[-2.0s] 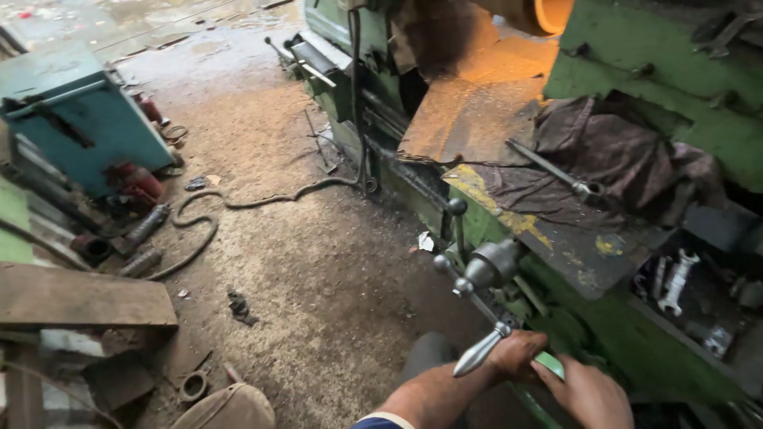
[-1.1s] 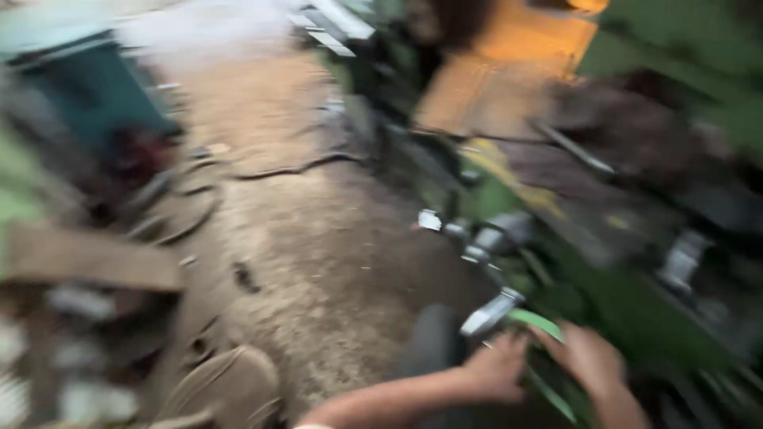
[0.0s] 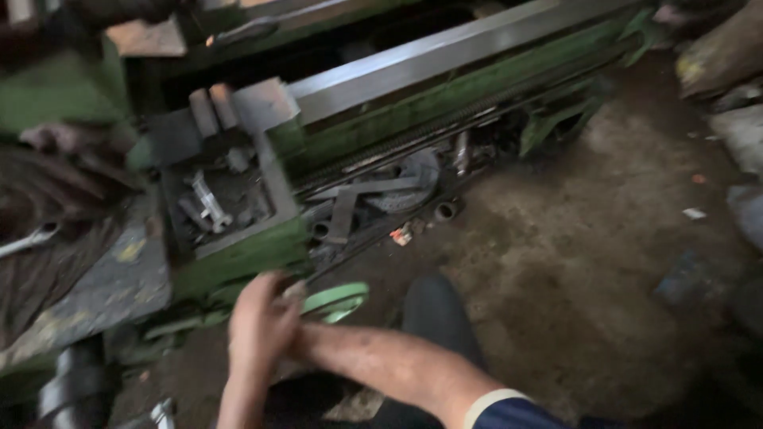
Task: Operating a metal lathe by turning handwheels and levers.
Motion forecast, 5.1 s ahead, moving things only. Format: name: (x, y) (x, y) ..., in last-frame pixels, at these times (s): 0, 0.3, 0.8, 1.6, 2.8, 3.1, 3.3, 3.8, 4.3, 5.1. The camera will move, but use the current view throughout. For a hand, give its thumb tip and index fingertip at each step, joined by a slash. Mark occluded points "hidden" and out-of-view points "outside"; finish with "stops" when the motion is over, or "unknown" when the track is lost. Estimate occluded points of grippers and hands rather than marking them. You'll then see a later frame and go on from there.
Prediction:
green lathe handwheel: (308, 312) (312, 318) (309, 320) (319, 338) (297, 324) (302, 323) (301, 313) (305, 316) (309, 328) (302, 334)
left hand: (299, 292)/(289, 279) (307, 281)/(300, 274) (271, 357)/(232, 335) (265, 362)/(244, 354) (261, 343)/(248, 334) (267, 337)/(242, 330) (280, 318)/(262, 304) (287, 323)/(272, 319) (292, 330)/(276, 327) (287, 328)/(269, 328)
right hand: (260, 347)/(264, 345) (260, 354)/(264, 351) (251, 354)/(262, 341) (248, 371)/(252, 348) (261, 349)/(285, 314) (271, 336)/(297, 313) (270, 328)/(297, 308) (270, 334)/(297, 308) (275, 346)/(300, 318) (262, 356)/(287, 327)

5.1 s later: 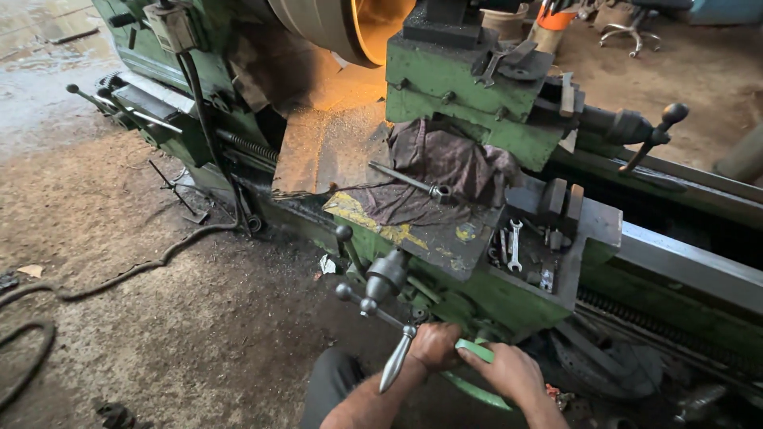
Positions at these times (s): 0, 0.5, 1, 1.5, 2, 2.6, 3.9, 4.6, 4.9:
left hand: (464, 353)/(454, 339) (464, 351)/(455, 338) (464, 352)/(458, 338) (465, 352)/(457, 337) (462, 346)/(456, 334) (446, 343)/(448, 328) (447, 336)/(443, 326) stops
right hand: (461, 353)/(479, 354) (460, 352)/(480, 355) (459, 350)/(480, 353) (460, 351)/(479, 354) (459, 349)/(486, 356) (451, 343)/(481, 355) (445, 340)/(478, 352) stops

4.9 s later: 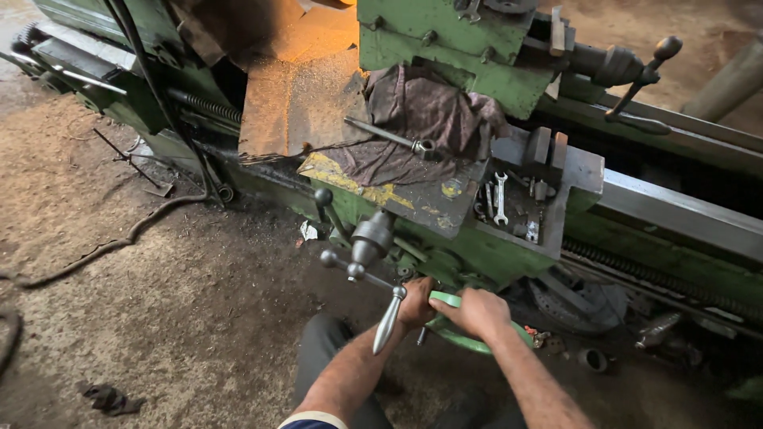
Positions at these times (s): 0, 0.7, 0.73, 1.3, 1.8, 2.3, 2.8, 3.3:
left hand: (438, 300)/(433, 290) (439, 297)/(433, 283) (439, 297)/(431, 284) (431, 316)/(421, 309) (431, 304)/(425, 298) (426, 291)/(424, 296) (428, 307)/(423, 305) (430, 301)/(425, 295)

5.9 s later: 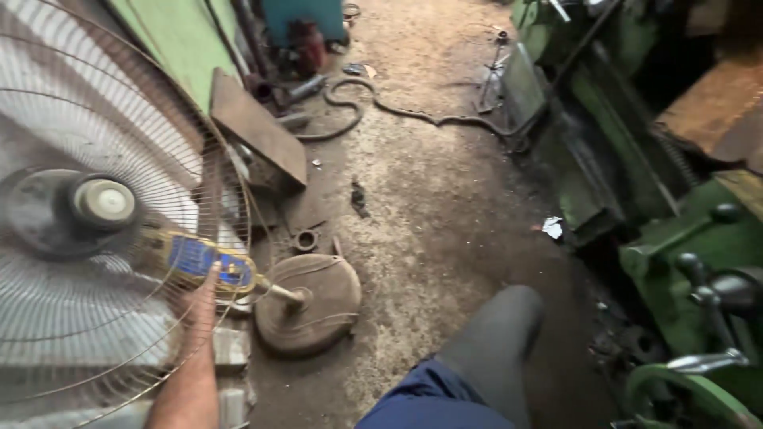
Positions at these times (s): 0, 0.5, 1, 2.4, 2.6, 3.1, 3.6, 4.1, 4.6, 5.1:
green lathe handwheel: (691, 408) hidden hidden outside outside outside outside outside outside outside
left hand: (221, 266)/(176, 258) (243, 266)/(213, 254) (264, 277)/(240, 268) (685, 389)/(679, 411) (690, 397)/(688, 405) (678, 382)/(663, 383) (681, 387)/(664, 389) (677, 385)/(664, 386) (684, 390)/(677, 393) (680, 389)/(673, 393)

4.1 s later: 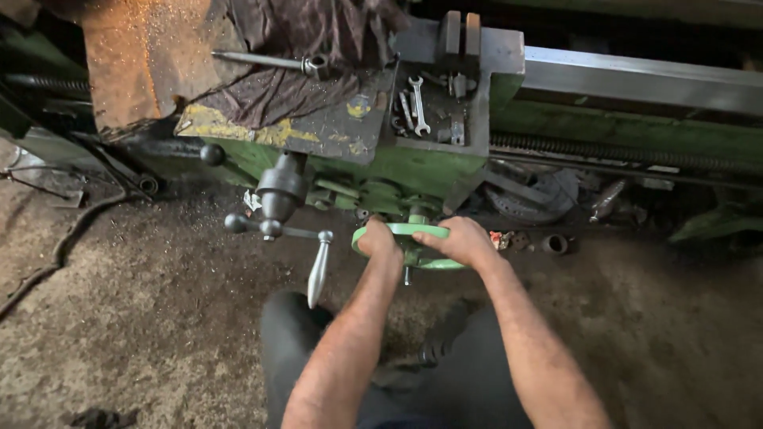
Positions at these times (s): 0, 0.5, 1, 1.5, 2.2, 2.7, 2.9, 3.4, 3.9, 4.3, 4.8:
green lathe handwheel: (415, 245) (420, 246) (423, 250) stops

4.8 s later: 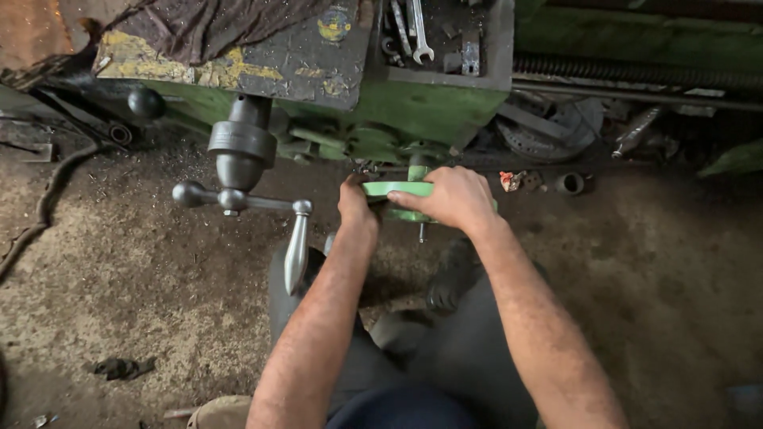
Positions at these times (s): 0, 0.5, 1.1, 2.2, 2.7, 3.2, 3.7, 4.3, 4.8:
left hand: (361, 173)/(366, 175) (355, 177)/(363, 177) (348, 176)/(357, 177) (349, 175)/(360, 175) (337, 180)/(347, 175) (352, 178)/(365, 177) (361, 174)/(365, 182) (355, 175)/(355, 190) (363, 176)/(368, 182)
right hand: (392, 203)/(425, 193) (387, 203)/(420, 198) (372, 205)/(407, 198) (366, 204)/(405, 197) (375, 200)/(408, 189) (373, 203)/(408, 191) (381, 198)/(404, 183) (433, 194)/(444, 183) (429, 202)/(447, 194)

